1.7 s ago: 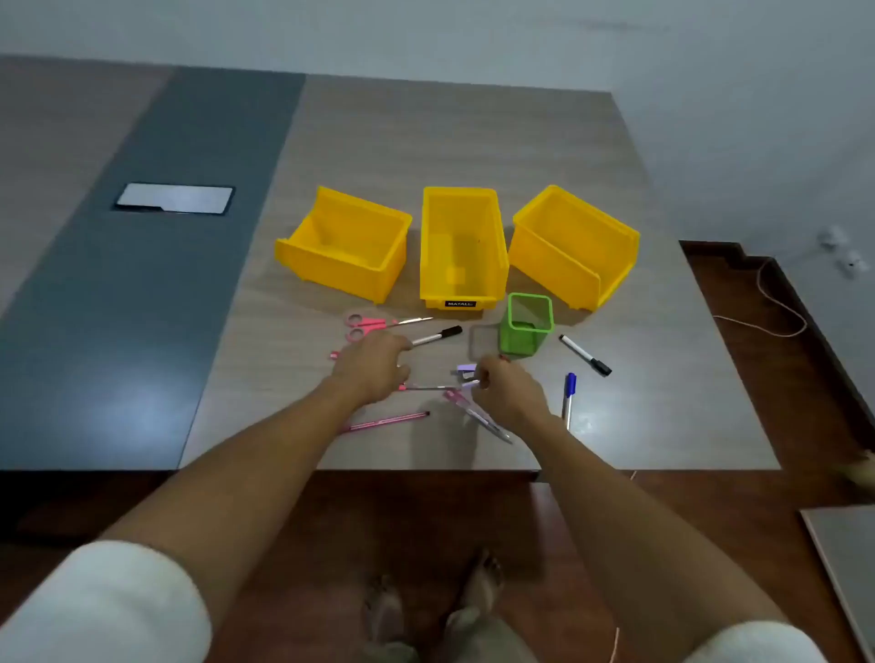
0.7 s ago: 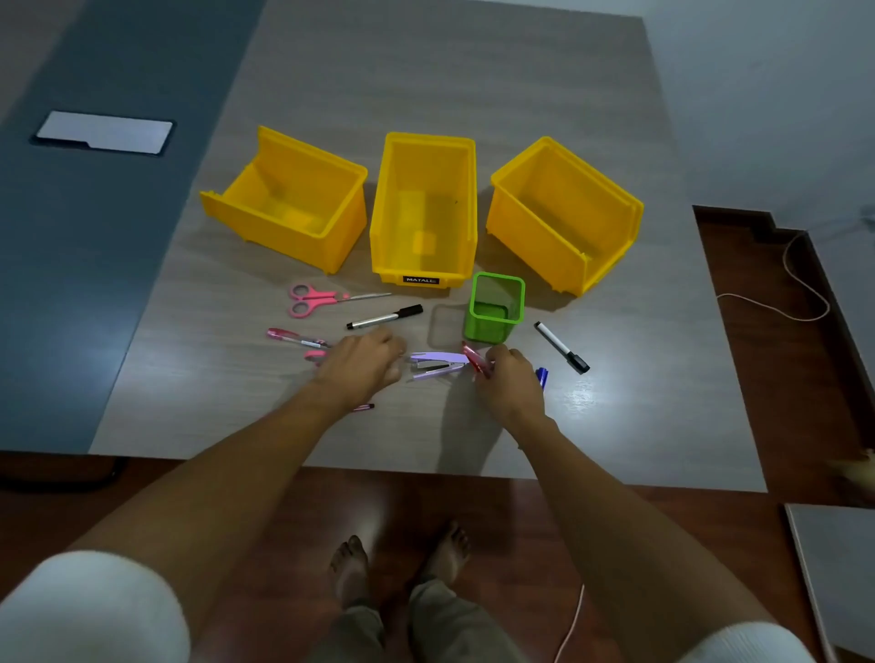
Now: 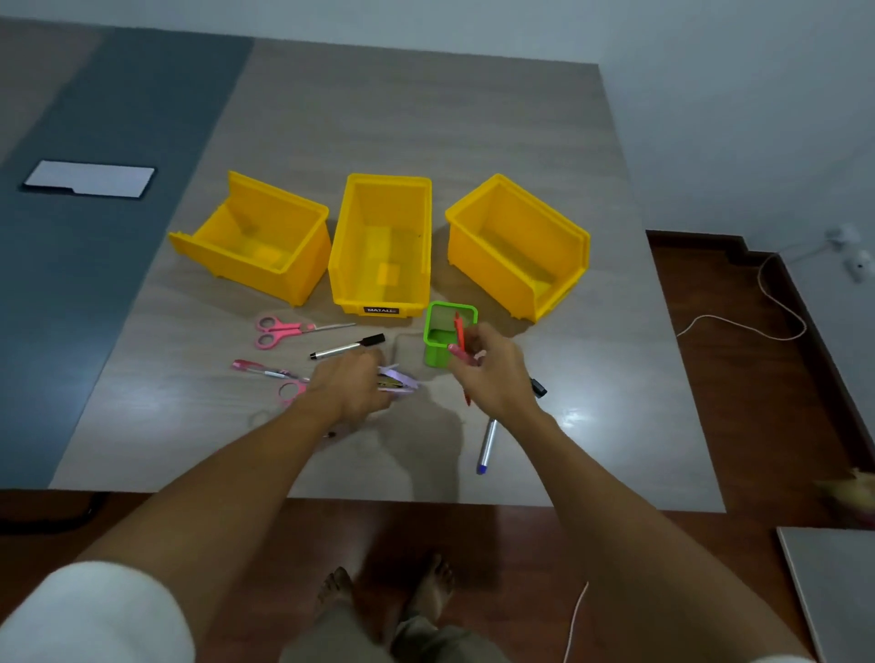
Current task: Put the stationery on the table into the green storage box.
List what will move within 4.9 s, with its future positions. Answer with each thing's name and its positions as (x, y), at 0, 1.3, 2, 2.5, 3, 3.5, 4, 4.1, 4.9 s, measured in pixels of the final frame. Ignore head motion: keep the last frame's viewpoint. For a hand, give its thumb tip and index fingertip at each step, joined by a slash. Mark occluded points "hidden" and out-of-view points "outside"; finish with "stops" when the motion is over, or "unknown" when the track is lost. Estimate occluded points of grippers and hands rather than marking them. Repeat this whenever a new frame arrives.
pink scissors: (294, 391) (375, 340) (398, 196) (414, 229) (453, 299) stops
lilac stapler: (396, 380) (439, 331) stops
red pen: (461, 342) (449, 316) stops
clear pen with pink cap: (462, 355) (493, 275) (472, 318) (468, 319) (468, 319) (468, 319) (468, 319) (468, 319) hidden
blue-capped marker: (487, 446) (487, 446) (487, 446) (487, 446) (487, 446) (487, 446) (493, 416) (485, 405) (271, 424)
black-capped white marker: (536, 388) (536, 388) (536, 388) (521, 372) (508, 356) (514, 362) (513, 361) (515, 361) (359, 379)
left hand: (393, 396)/(381, 380) (417, 269)/(419, 293) (430, 237)/(433, 200) (441, 270)/(429, 249) (474, 313)/(465, 312) (486, 374)/(477, 377) (497, 420)/(488, 418) (490, 416)/(482, 418) (272, 442)/(276, 432)
right hand: (448, 352)/(456, 344) (496, 268)/(494, 264) (471, 324)/(469, 327) (475, 314)/(488, 298) (519, 363)/(520, 346) (538, 371)/(536, 357) (530, 376)/(520, 365) (529, 376)/(518, 370) (360, 389)/(358, 390)

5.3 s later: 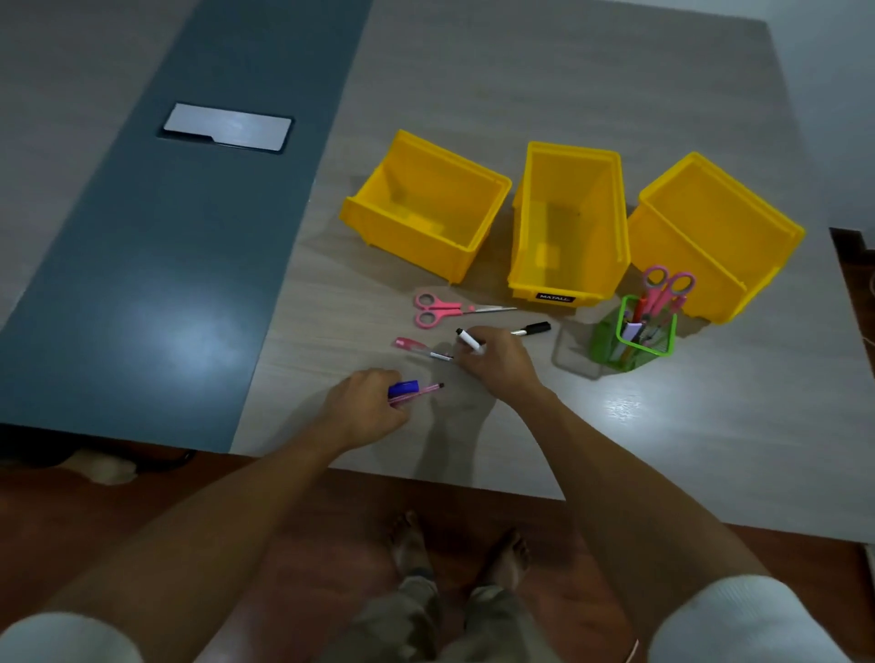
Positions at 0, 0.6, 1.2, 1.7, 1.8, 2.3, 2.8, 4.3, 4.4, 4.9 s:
pink scissors: (447, 309) (447, 309) (447, 309) (447, 309) (447, 309) (447, 309) (447, 309) (424, 313) (445, 308) (604, 271)
clear pen with pink cap: (422, 349) (504, 325) (717, 287) hidden hidden hidden hidden hidden hidden hidden
thin pink pen: (416, 394) (429, 339) (694, 280) hidden hidden hidden hidden hidden hidden hidden
blue-capped marker: (401, 390) (424, 306) (638, 237) (649, 287) (654, 268) (653, 270) (650, 312) stops
black-capped white marker: (472, 342) (524, 328) (791, 283) (775, 298) (783, 284) (701, 316) (660, 335) stops
black-capped white marker: (525, 329) (525, 329) (525, 329) (525, 329) (525, 329) (525, 329) (525, 329) (550, 317) (560, 303) (705, 242)
left hand: (402, 408)/(397, 405) (435, 309)/(432, 304) (682, 250)/(665, 250) (695, 288)/(677, 272) (679, 275)/(677, 269) (681, 276)/(674, 272) (603, 309)/(600, 306) (483, 318)/(486, 320) (497, 312)/(489, 318) (663, 199)/(630, 262)
right hand: (459, 350)/(458, 353) (503, 339)/(508, 345) (727, 274)/(726, 291) (754, 293)/(730, 299) (778, 287)/(746, 291) (728, 293)/(727, 304) (718, 316)/(715, 322) (549, 334)/(547, 329) (555, 323)/(555, 319) (696, 263)/(690, 259)

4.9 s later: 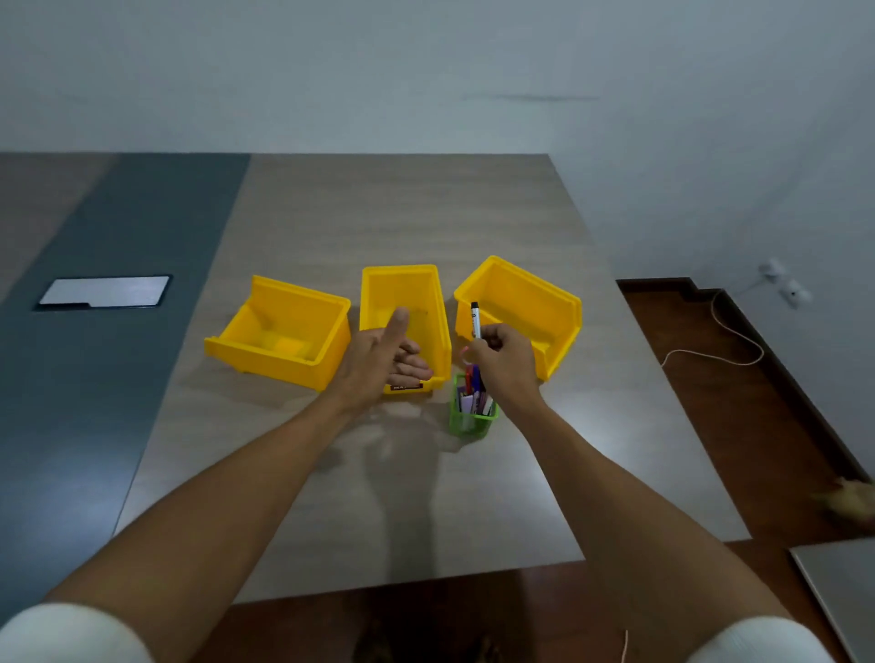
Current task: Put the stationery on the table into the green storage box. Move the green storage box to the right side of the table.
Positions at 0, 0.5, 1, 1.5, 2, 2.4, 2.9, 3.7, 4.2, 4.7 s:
green storage box: (472, 411) (472, 411) (472, 411) (472, 411) (474, 412) (478, 414) (536, 406) (629, 318) (618, 304) (611, 304)
pink scissors: (480, 362) (480, 362) (480, 362) (480, 362) (473, 362) (467, 364) (527, 349) (620, 275) (609, 263) (610, 263)
pink scissors: (406, 364) (427, 301) (460, 360) (472, 382) (466, 383) (466, 386) (527, 370) (624, 290) (613, 278) (619, 274)
black-capped white marker: (476, 328) (516, 362) (513, 380) (504, 392) (505, 396) (511, 395) (575, 390) (664, 294) (647, 281) (648, 281)
left hand: (409, 310)/(419, 354) (448, 343)/(435, 321) (472, 391)/(474, 389) (472, 382)/(466, 386) (455, 402)/(454, 385) (470, 421)/(467, 394) (527, 410)/(534, 383) (625, 317)/(620, 300) (611, 303)/(609, 287) (601, 292)/(604, 288)
right hand: (473, 344)/(469, 342) (490, 370)/(505, 351) (495, 389)/(497, 380) (493, 398)/(498, 405) (488, 416)/(484, 383) (497, 425)/(486, 391) (552, 411)/(540, 380) (649, 319)/(638, 298) (636, 302)/(628, 283) (655, 273)/(653, 267)

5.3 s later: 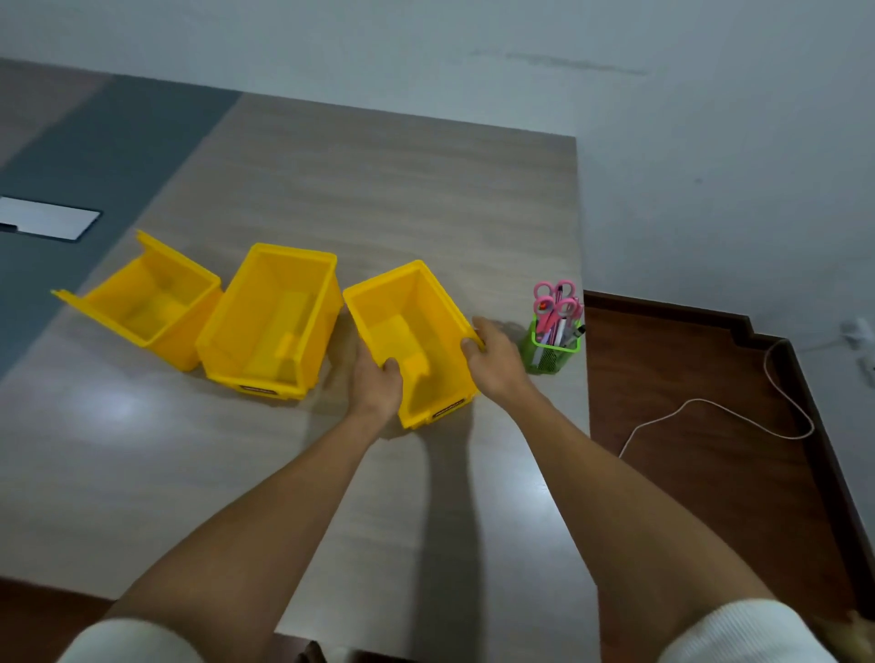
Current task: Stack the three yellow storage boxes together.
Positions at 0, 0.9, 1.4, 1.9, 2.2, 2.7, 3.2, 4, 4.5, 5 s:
yellow storage box: (414, 344) (364, 285) (247, 272) (243, 273) (239, 267) (233, 269) (241, 270) (236, 272) (230, 276) (255, 271)
yellow storage box: (272, 321) (272, 321) (272, 321) (272, 321) (272, 321) (272, 321) (272, 321) (272, 321) (272, 321) (288, 377)
left hand: (391, 360)/(369, 330) (306, 259)/(323, 268) (181, 236)/(208, 243) (178, 243)/(207, 246) (172, 233)/(202, 238) (151, 230)/(195, 243) (183, 311)/(205, 303) (185, 317)/(203, 303) (177, 325)/(195, 314) (198, 326)/(219, 330)
right hand: (467, 337)/(474, 322) (414, 269)/(418, 268) (288, 257)/(296, 262) (275, 255)/(282, 262) (276, 253)/(283, 260) (260, 255)/(283, 257) (249, 326)/(277, 310) (243, 332)/(266, 326) (237, 338)/(266, 332) (278, 340)/(297, 329)

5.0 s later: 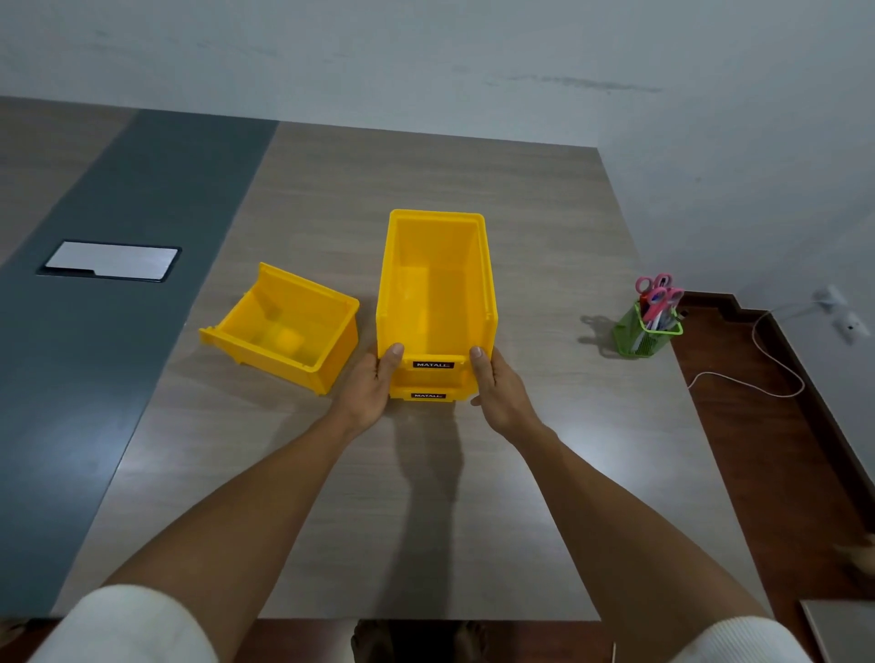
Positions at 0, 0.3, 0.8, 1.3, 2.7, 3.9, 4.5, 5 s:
yellow storage box: (436, 288) (449, 283) (444, 284) (438, 316) stops
yellow storage box: (283, 328) (283, 328) (283, 328) (283, 328) (259, 370) (399, 201) (457, 223) (453, 225)
left hand: (399, 344)/(412, 346) (411, 336)/(421, 330) (405, 329)/(411, 325) (313, 328)/(312, 325) (211, 361)/(213, 371) (333, 175)/(362, 167) (399, 204)/(413, 194) (396, 285)/(414, 281)
right hand: (475, 348)/(468, 338) (486, 344)/(479, 333) (486, 336)/(490, 327) (493, 277)/(490, 261) (298, 361)/(310, 335) (476, 188)/(448, 182) (518, 210)/(498, 203) (504, 288)/(489, 277)

